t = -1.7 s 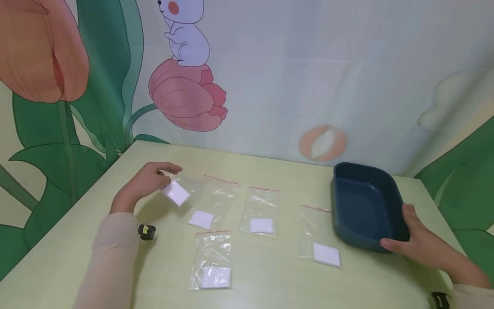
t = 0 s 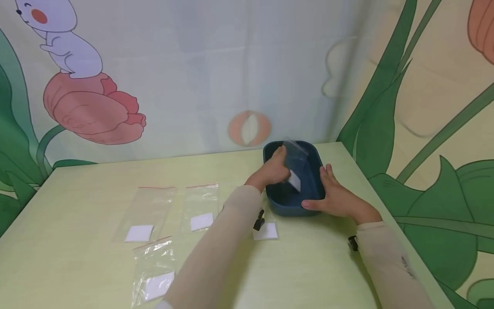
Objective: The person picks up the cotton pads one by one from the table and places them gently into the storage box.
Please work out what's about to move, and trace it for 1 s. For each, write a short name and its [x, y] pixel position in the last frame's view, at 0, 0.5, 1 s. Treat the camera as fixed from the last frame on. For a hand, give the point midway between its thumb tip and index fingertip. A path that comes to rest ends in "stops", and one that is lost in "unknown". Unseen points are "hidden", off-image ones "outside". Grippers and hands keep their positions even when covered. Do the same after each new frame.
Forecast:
cotton pad in clear zip bag: [295, 167] [298, 177] [295, 179]
left hand: [284, 158] [288, 170] [285, 161]

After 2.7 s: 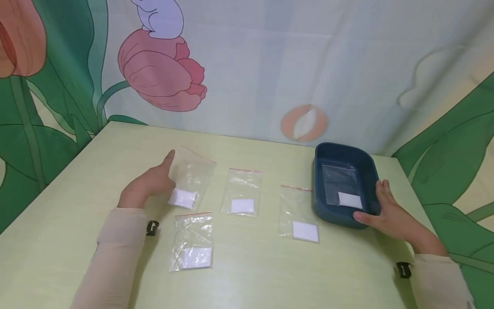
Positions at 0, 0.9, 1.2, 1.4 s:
cotton pad in clear zip bag: [190, 179] [196, 173] [203, 165] [228, 160]
left hand: [178, 164] [189, 160] [198, 154] [214, 150]

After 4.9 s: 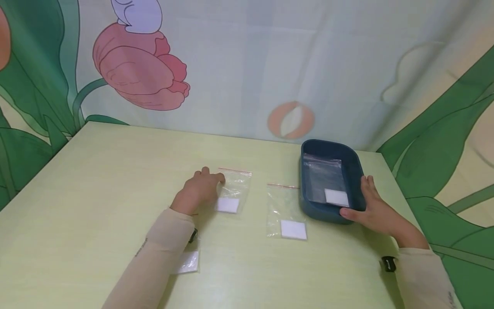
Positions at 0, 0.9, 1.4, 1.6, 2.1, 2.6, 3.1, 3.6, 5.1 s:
cotton pad in clear zip bag: [232, 191] [231, 176] [234, 158] [230, 148] [230, 141] [257, 143] [304, 151] [329, 167] [332, 182]
left hand: [221, 185] [228, 177] [227, 158] [225, 149] [228, 146] [253, 139] [294, 143] [319, 155] [321, 154]

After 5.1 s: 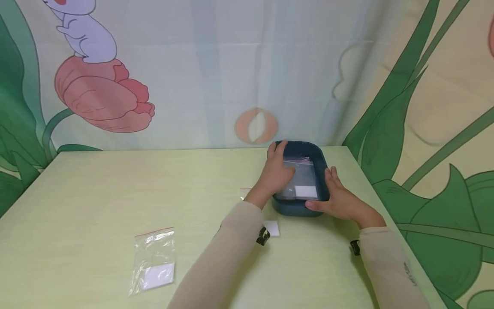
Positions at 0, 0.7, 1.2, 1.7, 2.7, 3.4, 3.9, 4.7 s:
cotton pad in clear zip bag: [268, 221] [268, 221] [259, 212] [249, 214] [255, 204] [246, 192] [244, 187] [245, 180]
left hand: [285, 154] [248, 184] [246, 200] [240, 195] [245, 189] [244, 182] [242, 175] [243, 169]

